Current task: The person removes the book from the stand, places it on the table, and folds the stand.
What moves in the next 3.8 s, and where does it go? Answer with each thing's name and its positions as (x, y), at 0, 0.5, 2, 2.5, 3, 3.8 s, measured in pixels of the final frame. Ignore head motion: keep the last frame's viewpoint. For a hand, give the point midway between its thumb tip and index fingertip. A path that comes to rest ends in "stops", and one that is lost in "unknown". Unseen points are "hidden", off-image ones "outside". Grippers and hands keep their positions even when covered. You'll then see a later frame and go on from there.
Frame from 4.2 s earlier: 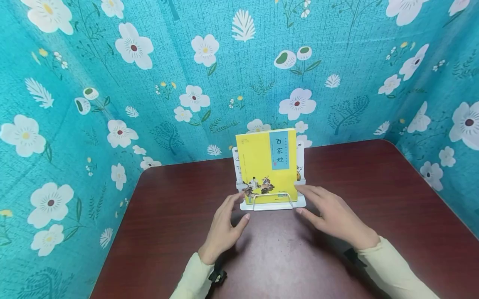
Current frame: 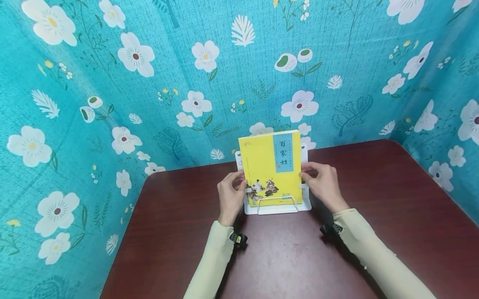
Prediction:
yellow book: (272, 169) (272, 166) (272, 149) (277, 145) (286, 145) (305, 153)
left hand: (249, 176) (249, 173) (246, 158) (249, 154) (257, 154) (274, 160)
right hand: (305, 170) (305, 167) (307, 151) (311, 146) (322, 148) (342, 156)

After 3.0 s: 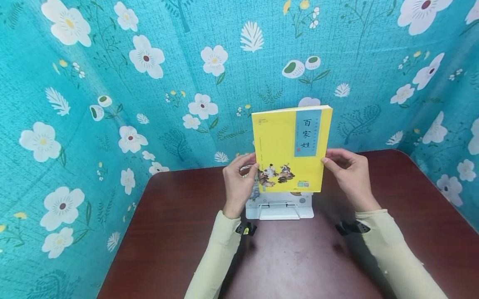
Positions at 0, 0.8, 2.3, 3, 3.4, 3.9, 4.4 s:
yellow book: (291, 150) (309, 159) (341, 169) (353, 174) (357, 177) (362, 181) (365, 184)
left hand: (261, 158) (278, 165) (309, 173) (322, 178) (328, 182) (334, 184) (339, 189)
right hand: (327, 155) (347, 164) (381, 170) (393, 174) (395, 176) (398, 178) (400, 180)

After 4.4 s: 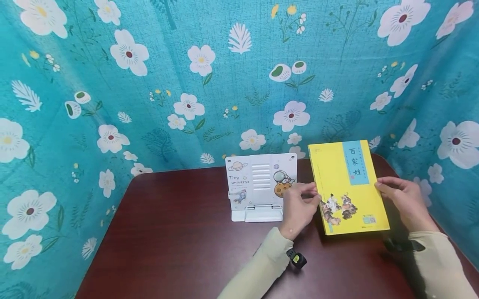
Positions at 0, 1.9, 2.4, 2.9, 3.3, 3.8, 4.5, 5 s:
yellow book: (347, 186) (353, 205) stops
left hand: (323, 190) (335, 212) (336, 221) (336, 221) (338, 217) (335, 216) (331, 208) (323, 203)

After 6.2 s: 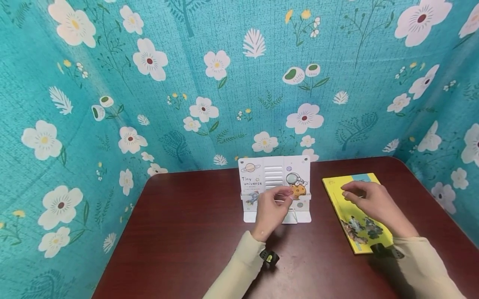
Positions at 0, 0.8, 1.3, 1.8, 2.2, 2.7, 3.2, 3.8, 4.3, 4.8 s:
left hand: (296, 193) (276, 189) (262, 183) (246, 181) (245, 184) (246, 184) (246, 185) (247, 193) (250, 204) (256, 211)
right hand: (346, 193) (333, 190) (323, 187) (318, 182) (317, 182) (313, 183) (313, 183) (311, 176) (302, 176) (292, 180)

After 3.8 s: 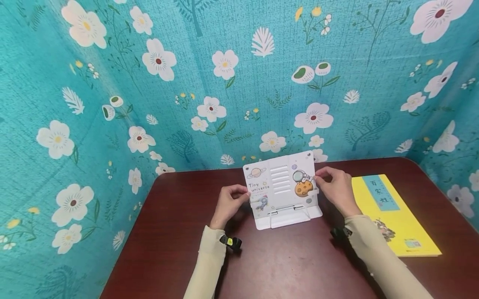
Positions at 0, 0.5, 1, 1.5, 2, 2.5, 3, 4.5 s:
white folding book stand: (282, 189) (282, 192) (280, 195) (281, 197) (284, 198) (287, 198) (286, 199) (290, 202)
left hand: (254, 193) (257, 204) (264, 211) (277, 218) (292, 219) (289, 218) (282, 198) (285, 201)
right hand: (320, 176) (310, 177) (300, 181) (293, 185) (289, 187) (294, 195) (295, 206) (305, 215)

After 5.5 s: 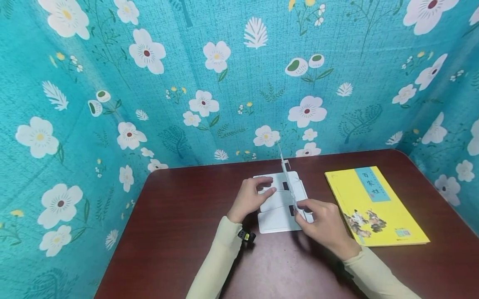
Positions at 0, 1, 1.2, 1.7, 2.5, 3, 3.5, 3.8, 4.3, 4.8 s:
white folding book stand: (286, 197) (278, 193) (277, 193) (276, 194) (273, 196) (272, 198) stops
left hand: (278, 185) (261, 175) (258, 177) (253, 180) (244, 189) (242, 194) (241, 198) stops
right hand: (301, 209) (285, 216) (283, 217) (279, 219) (278, 222) (278, 223) (280, 221) (281, 222) stops

